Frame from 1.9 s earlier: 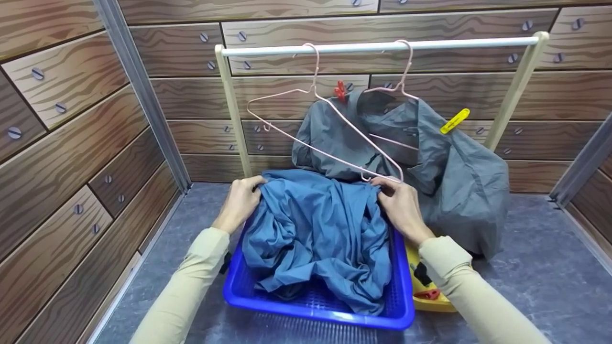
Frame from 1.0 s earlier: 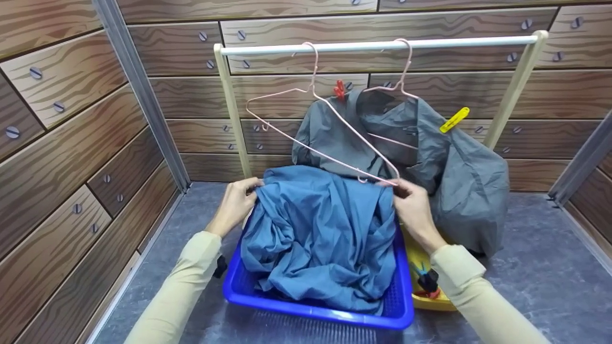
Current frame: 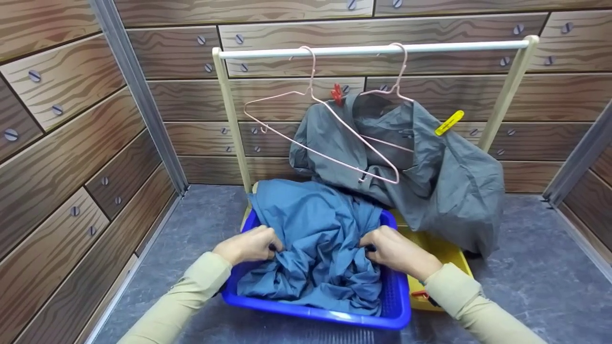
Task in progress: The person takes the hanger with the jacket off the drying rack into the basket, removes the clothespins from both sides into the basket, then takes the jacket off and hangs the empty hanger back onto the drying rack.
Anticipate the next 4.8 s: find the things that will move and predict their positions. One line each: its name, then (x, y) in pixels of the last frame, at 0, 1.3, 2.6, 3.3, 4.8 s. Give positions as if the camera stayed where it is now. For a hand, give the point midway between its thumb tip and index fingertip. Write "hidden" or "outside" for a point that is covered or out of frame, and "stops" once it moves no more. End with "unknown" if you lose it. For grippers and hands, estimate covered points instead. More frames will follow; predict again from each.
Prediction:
left hand: (281, 256) (293, 206) (286, 208) (278, 204) (292, 208)
right hand: (374, 255) (365, 211) (368, 235) (373, 236) (370, 217)

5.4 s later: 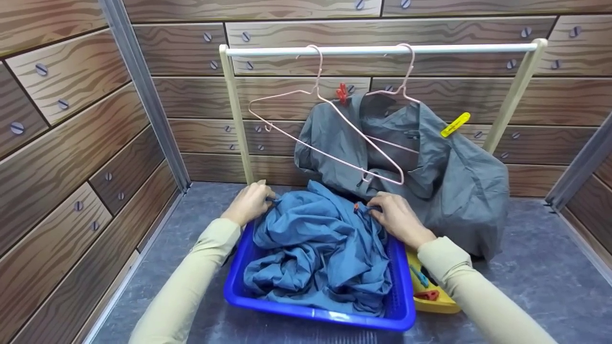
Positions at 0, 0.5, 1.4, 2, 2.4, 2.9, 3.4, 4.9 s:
blue garment: (320, 248) (320, 249) (319, 252) (321, 253) (319, 256) (319, 255) (319, 270) (320, 247)
blue plastic basket: (319, 270) (319, 270) (319, 270) (319, 270) (319, 270) (319, 270) (319, 270) (322, 257)
left hand: (285, 205) (284, 200) (282, 222) (317, 206) (315, 206) (308, 212) (296, 244) (264, 222)
right hand: (375, 213) (374, 213) (378, 232) (355, 215) (353, 217) (358, 220) (364, 242) (401, 242)

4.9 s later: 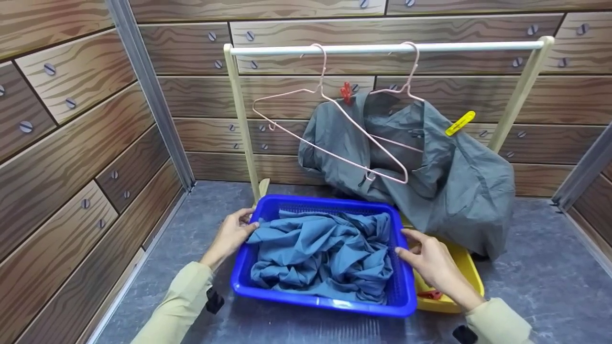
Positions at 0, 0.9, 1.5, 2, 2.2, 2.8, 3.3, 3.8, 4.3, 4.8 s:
blue plastic basket: (325, 255) (326, 242) stops
left hand: (267, 221) (270, 212) (270, 211) (257, 181) (254, 164) (257, 152) stops
right hand: (405, 241) (404, 229) (404, 229) (415, 217) (421, 217) (442, 232) (468, 189) (478, 149) (474, 144) (480, 134)

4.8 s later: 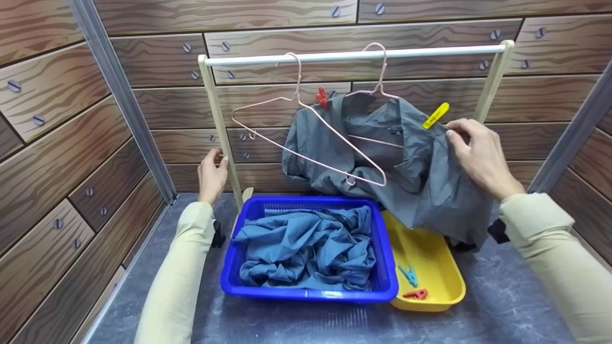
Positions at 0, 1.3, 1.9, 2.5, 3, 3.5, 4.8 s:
grey jacket: (404, 167) (428, 183) (430, 205) (432, 216) (430, 224) (420, 218) (401, 212)
pink wire hanger: (377, 103) (433, 119) (434, 155) (435, 180) (434, 201) (415, 225) (384, 189)
yellow clothespin: (436, 116) (498, 136) (498, 169) (499, 197) (501, 218) (490, 230) (460, 201)
red clothespin: (321, 97) (364, 106) (369, 143) (374, 160) (373, 178) (357, 200) (310, 188)
left hand: (238, 160) (238, 160) (239, 166) (239, 173) (240, 170) (239, 171) (305, 201)
right hand: (452, 135) (509, 156) (509, 186) (507, 213) (510, 232) (503, 243) (473, 217)

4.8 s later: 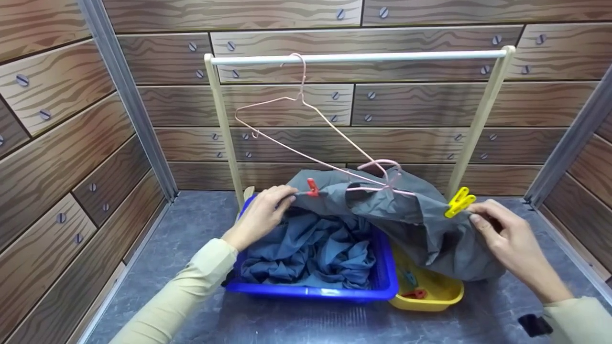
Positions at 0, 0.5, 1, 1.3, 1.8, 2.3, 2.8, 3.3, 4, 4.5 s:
grey jacket: (402, 212) (378, 208) (362, 201) (358, 208) (346, 221) (346, 228) (343, 226) (338, 219) stops
pink wire hanger: (385, 189) (360, 185) (342, 170) (341, 177) (338, 198) (333, 205) (329, 204) (313, 194) (315, 194) (309, 194)
yellow clothespin: (460, 203) (432, 196) (416, 180) (415, 189) (410, 212) (401, 219) (395, 216) (379, 198) (382, 194) (380, 204)
red clothespin: (312, 187) (281, 188) (258, 174) (257, 181) (258, 202) (257, 210) (251, 211) (237, 206) stops
left hand: (307, 200) (276, 206) (254, 195) (251, 203) (254, 219) (253, 226) (248, 227) (235, 225) stops
right hand: (472, 218) (447, 211) (432, 198) (431, 207) (422, 228) (412, 233) (409, 230) (433, 239) (433, 216) (418, 221)

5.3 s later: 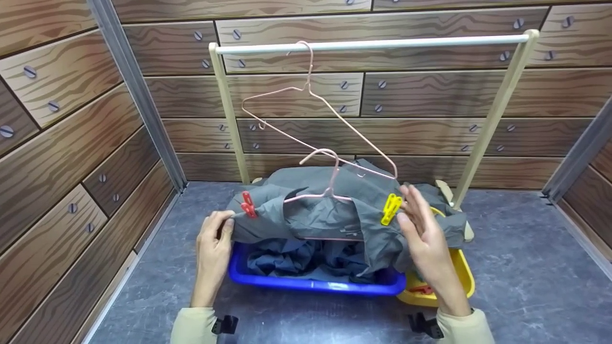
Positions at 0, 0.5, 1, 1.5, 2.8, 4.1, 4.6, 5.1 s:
grey jacket: (344, 212) (344, 214) (340, 211) (344, 208) (344, 208) (358, 206) stops
pink wire hanger: (328, 199) (329, 198) (327, 195) (318, 184) (319, 184) (323, 180) stops
yellow clothespin: (391, 209) (395, 216) (411, 206) (455, 224) (430, 266) stops
right hand: (411, 204) (411, 214) (431, 211) (467, 226) (435, 230) (258, 197) (253, 205) (254, 198)

